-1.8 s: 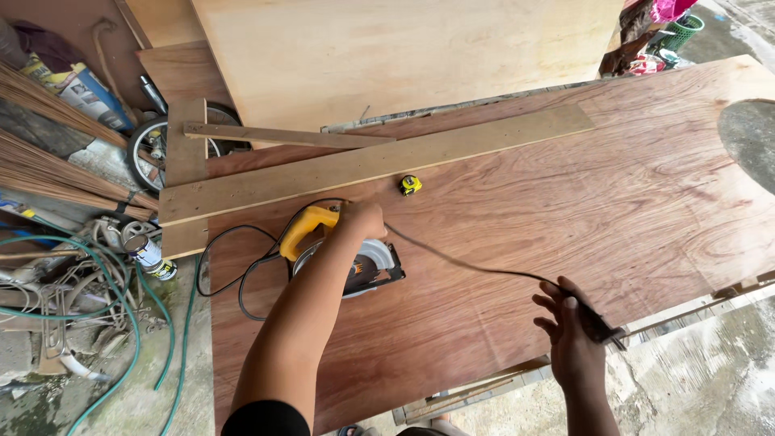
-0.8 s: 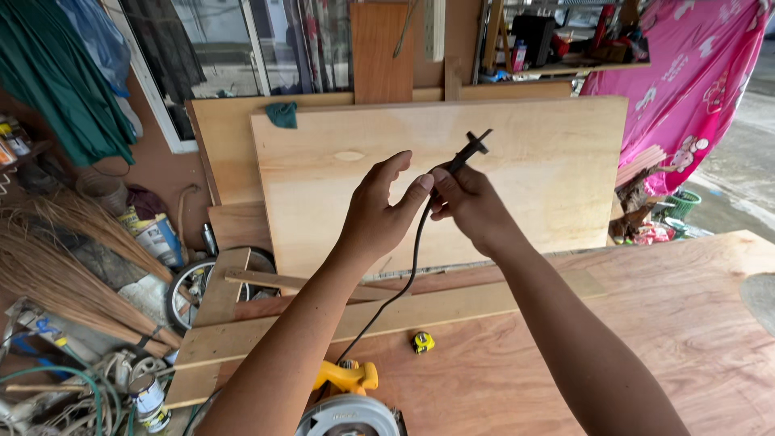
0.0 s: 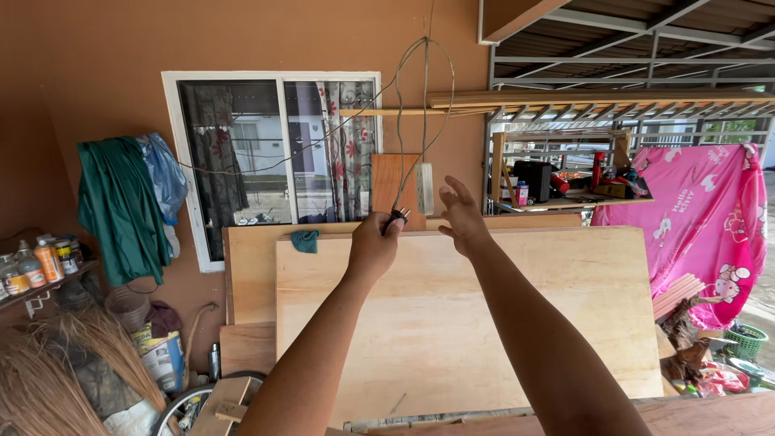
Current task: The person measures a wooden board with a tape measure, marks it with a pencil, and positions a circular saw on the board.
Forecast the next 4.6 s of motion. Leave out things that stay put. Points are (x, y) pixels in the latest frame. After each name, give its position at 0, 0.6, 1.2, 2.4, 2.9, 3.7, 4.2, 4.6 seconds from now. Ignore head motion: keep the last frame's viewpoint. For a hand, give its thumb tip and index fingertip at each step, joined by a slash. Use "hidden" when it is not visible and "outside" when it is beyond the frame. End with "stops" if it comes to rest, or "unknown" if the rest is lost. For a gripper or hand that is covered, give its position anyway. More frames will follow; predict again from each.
black power plug with cord: (395, 219) (409, 205) (415, 212) (422, 216) hidden hidden hidden hidden
left hand: (399, 219)/(394, 221) (409, 207)/(407, 207) (415, 212)/(411, 209) (430, 219)/(419, 218) outside outside unknown
right hand: (443, 184)/(447, 176) (432, 191)/(428, 180) (439, 192)/(437, 182) (435, 205)/(433, 195) outside outside outside outside

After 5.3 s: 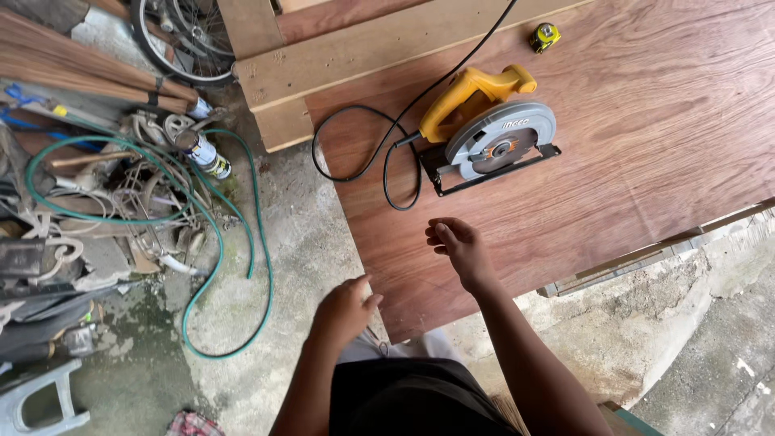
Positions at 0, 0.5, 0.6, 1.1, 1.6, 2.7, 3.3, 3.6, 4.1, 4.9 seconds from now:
yellow and silver circular saw: (489, 130) (489, 130) (489, 130) (489, 130) (497, 123) (413, 410) (414, 384) (398, 365) (383, 374) (365, 340)
left hand: (372, 291)/(366, 274) (366, 209)/(365, 193) (369, 183)/(365, 172) (405, 126)/(413, 103) (412, 110)/(418, 110) (428, 351)/(441, 331) (396, 391)/(430, 341) (385, 376)/(424, 338) (362, 360)/(406, 315) (339, 368)/(387, 325)
right hand: (436, 223)/(430, 221) (418, 175)/(421, 165) (414, 170)/(421, 158) (428, 111)/(465, 107) (455, 66)/(474, 85) (385, 391)/(395, 393) (347, 390)/(383, 385) outside outside (374, 366)/(375, 355)

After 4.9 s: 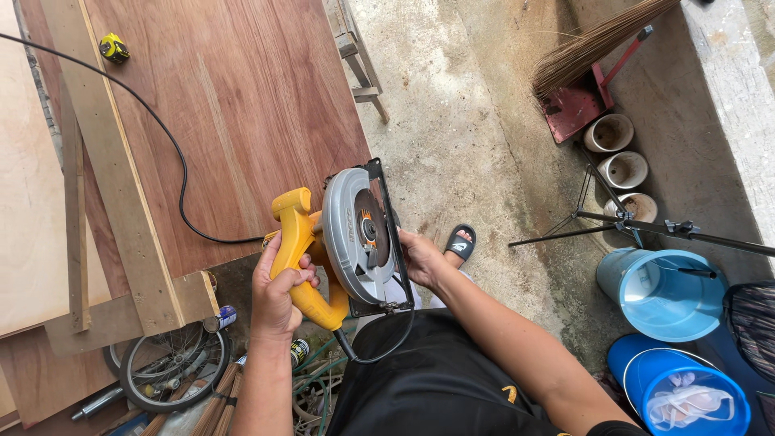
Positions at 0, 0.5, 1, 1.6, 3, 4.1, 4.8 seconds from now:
yellow and silver circular saw: (339, 242) (340, 217) (340, 194) (342, 196) (335, 201) (343, 197) (330, 171)
left hand: (307, 276)/(287, 226) (319, 242)/(294, 199) (323, 217)/(298, 177) (321, 221)/(299, 178) (323, 219)/(292, 185) (330, 216)/(300, 187) (316, 185)/(288, 155)
right hand: (389, 232)/(384, 230) (391, 236)/(390, 245) (387, 222)/(386, 231) (389, 220)/(390, 215) (387, 223)/(381, 224) (395, 218)/(387, 208) (384, 194)/(378, 174)

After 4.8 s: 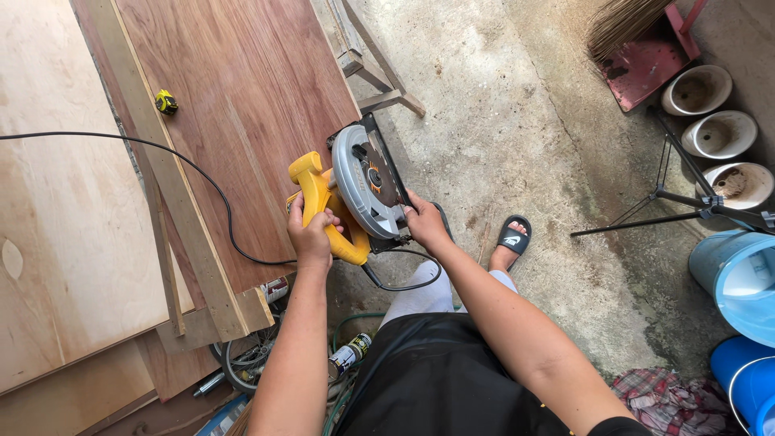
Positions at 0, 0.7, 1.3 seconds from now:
yellow and silver circular saw: (349, 197) (348, 198) (347, 213)
left hand: (331, 218)/(306, 189) (334, 221)/(289, 205) (413, 251)/(411, 232)
right hand: (409, 209)/(402, 189) (442, 221)/(442, 202) (640, 376)/(633, 361)

